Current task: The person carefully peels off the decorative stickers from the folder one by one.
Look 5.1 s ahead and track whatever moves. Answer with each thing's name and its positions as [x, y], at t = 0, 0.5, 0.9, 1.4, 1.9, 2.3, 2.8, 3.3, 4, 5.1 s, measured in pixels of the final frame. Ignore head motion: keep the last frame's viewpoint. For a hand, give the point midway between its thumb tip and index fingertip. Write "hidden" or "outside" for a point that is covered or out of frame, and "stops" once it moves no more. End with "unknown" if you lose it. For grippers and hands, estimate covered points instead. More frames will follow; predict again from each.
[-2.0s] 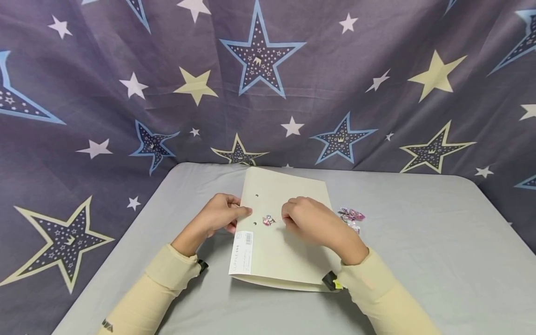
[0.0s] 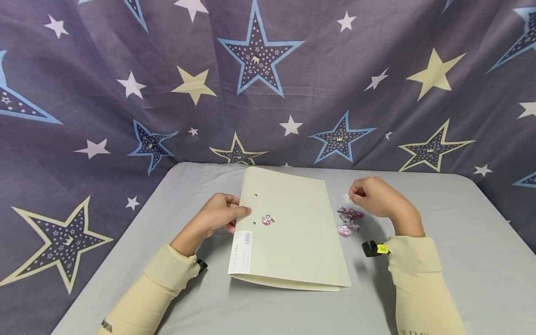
right hand: [343, 198] [346, 203] [346, 203] [335, 200] [316, 197] [296, 203] [278, 208] [269, 216] [260, 223] [262, 221]

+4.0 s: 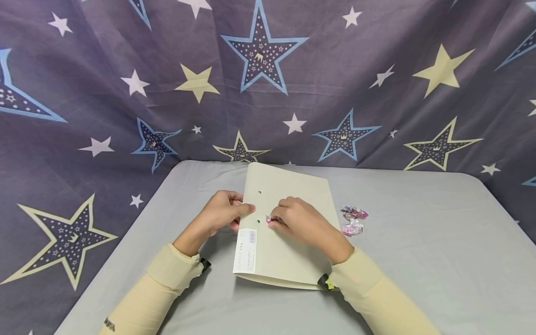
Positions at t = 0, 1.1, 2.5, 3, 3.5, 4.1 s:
pink and teal cartoon sticker: [271, 219] hidden [276, 216] [279, 214] [286, 211] [297, 201]
right hand: [263, 221] [265, 219] [279, 214] [283, 212] [288, 208] [299, 203]

